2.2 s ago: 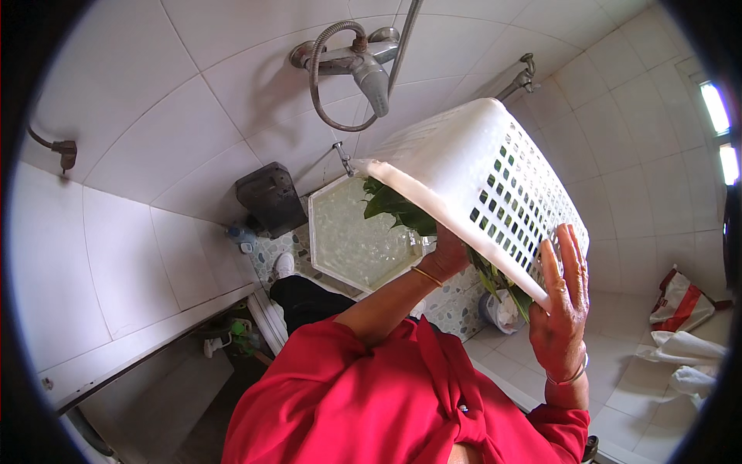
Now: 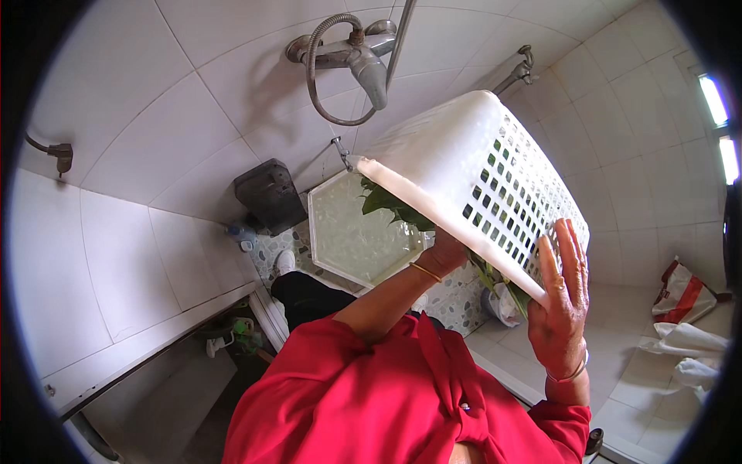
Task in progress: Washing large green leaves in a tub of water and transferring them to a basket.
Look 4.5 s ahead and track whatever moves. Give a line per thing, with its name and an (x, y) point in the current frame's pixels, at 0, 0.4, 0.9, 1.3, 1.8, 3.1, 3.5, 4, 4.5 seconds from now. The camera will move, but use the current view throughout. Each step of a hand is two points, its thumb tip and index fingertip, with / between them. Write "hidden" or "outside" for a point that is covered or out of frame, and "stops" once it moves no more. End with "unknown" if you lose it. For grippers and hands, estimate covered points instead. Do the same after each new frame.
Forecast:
white plastic basket: (473, 188) (469, 189) (467, 190) (467, 189) (467, 187) (471, 175) (516, 200) (490, 258) (531, 249)
pile of large green leaves: hidden hidden hidden hidden hidden hidden (505, 192) (491, 251) (533, 244)

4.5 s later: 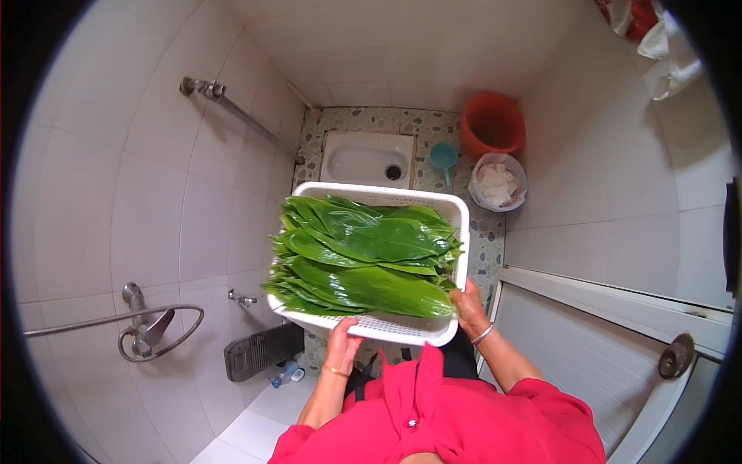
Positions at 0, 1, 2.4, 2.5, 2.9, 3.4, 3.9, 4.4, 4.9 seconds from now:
white plastic basket: (369, 264) (309, 344) (115, 431) (117, 433) (114, 437) (123, 458) outside outside (131, 452)
pile of large green leaves: (364, 258) (302, 345) (117, 411) (121, 414) (154, 418) (178, 450) (196, 463) outside (191, 444)
left hand: (354, 322)/(351, 318) (280, 394)/(275, 391) outside/(158, 461) outside/(156, 462) outside outside outside outside outside
right hand: (445, 295)/(444, 277) outside/(432, 454) (169, 423)/(148, 435) (169, 424)/(148, 435) (175, 411)/(153, 407) (173, 422)/(158, 413) (179, 428)/(166, 417) (183, 431)/(171, 421) (183, 419)/(172, 409)

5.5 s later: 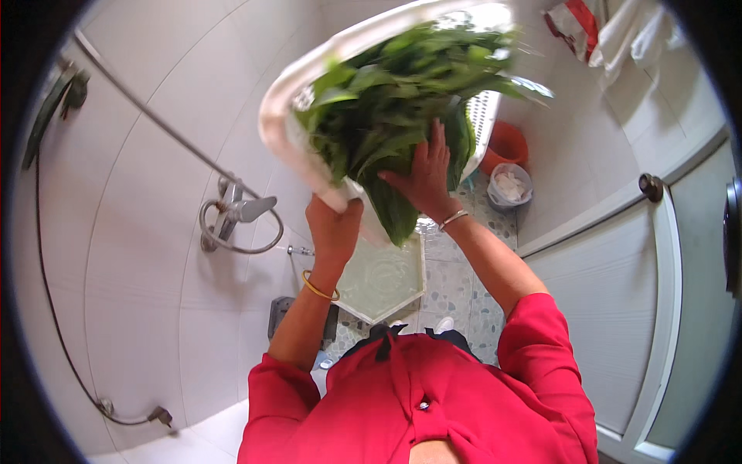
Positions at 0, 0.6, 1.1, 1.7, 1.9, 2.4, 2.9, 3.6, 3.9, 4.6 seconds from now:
white plastic basket: (383, 110) (440, 220) (527, 302) (532, 381) (526, 404) (539, 424) (559, 440) outside outside (599, 459)
pile of large green leaves: (400, 110) (443, 210) (535, 296) (539, 378) (531, 402) (548, 426) (562, 443) outside outside (604, 456)
left hand: (355, 201)/(346, 185) (405, 245)/(405, 242) (495, 299)/(494, 298) (529, 358)/(525, 361) (542, 378)/(536, 382) (570, 397)/(570, 396) (600, 424)/(600, 423) (591, 446)/(591, 443) (601, 454)/(601, 451) (617, 448)/(615, 447)
right hand: (384, 176)/(414, 127) (465, 232)/(471, 219) (557, 315)/(569, 310) (537, 414)/(548, 418) (524, 434)/(530, 440) (532, 444)/(526, 453) (551, 459)/(544, 462) outside outside outside

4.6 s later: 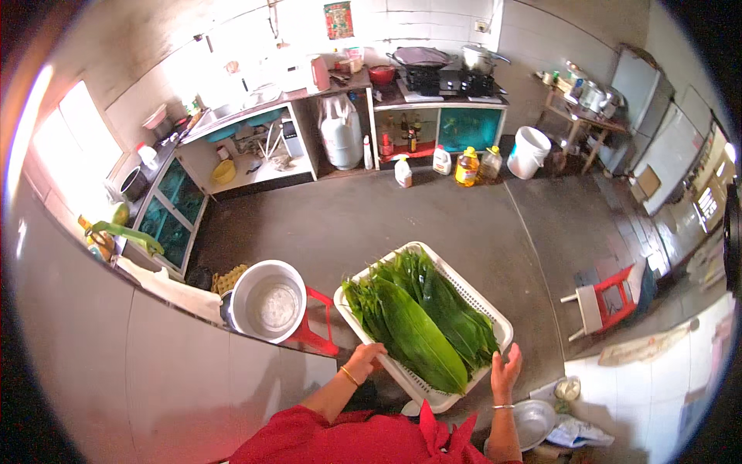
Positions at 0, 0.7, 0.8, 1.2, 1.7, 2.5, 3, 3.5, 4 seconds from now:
white plastic basket: (423, 325) (369, 216) (361, 207) (302, 167) (271, 137) (267, 115) (277, 120) (263, 82) (263, 82)
pile of large green leaves: (420, 320) (364, 211) (355, 201) (298, 164) (267, 133) (265, 111) (276, 116) (262, 79) (262, 79)
left hand: (383, 345)/(381, 347) (335, 238)/(335, 241) (321, 222)/(322, 226) (271, 192)/(271, 194) (239, 155)/(240, 156) (239, 121)/(241, 124) (249, 118)/(251, 121) (223, 94)/(223, 93) (249, 84)/(252, 83)
right hand: (498, 349)/(511, 342) (437, 220)/(432, 227) (426, 203)/(417, 212) (360, 153)/(356, 166) (318, 126)/(313, 134) (285, 115)/(281, 122) (282, 113)/(279, 119) (346, 114)/(342, 119) (400, 87)/(408, 88)

